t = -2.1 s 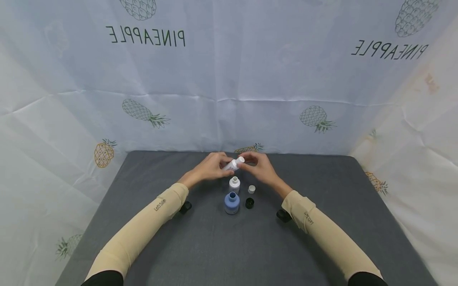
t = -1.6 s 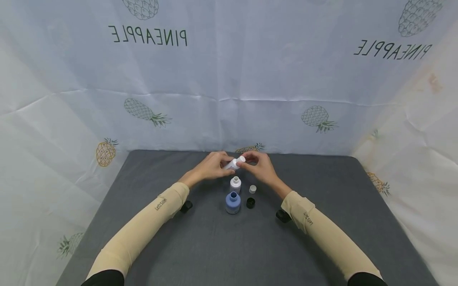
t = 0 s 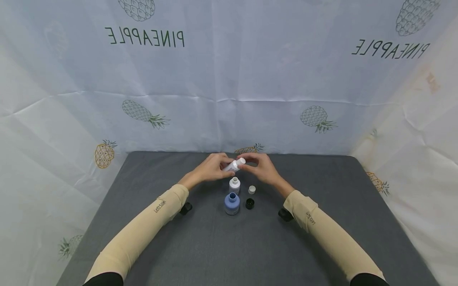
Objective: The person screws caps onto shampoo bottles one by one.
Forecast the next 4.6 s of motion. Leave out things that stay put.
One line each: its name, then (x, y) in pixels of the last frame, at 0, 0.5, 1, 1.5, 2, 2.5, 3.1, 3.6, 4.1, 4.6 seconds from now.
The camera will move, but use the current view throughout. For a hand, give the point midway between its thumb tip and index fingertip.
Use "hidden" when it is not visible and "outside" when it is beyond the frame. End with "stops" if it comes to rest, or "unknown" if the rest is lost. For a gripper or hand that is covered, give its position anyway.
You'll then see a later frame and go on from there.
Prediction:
right hand: (238, 164) (238, 164) (240, 164) (238, 164) (240, 164) (240, 163) (240, 163) (241, 163) (247, 163) (251, 164)

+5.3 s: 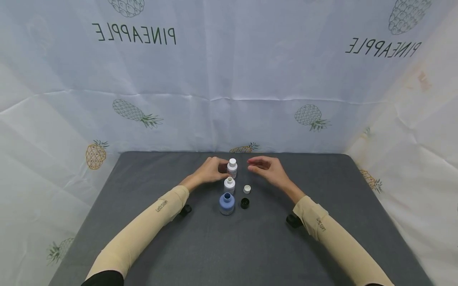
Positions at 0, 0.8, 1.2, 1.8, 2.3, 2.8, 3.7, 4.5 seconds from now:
small white bottle: (230, 185) (230, 185) (230, 185) (229, 185) (228, 185) (222, 179) (221, 179) (225, 179)
white bottle cap: (247, 189) (247, 189) (247, 189) (247, 189) (247, 189) (247, 189) (247, 183) (238, 176)
left hand: (232, 172) (223, 183) (225, 187) (228, 189) (228, 189) (222, 185) stops
right hand: (249, 166) (249, 176) (251, 182) (250, 190) (249, 192) (248, 191) (247, 186) (238, 179)

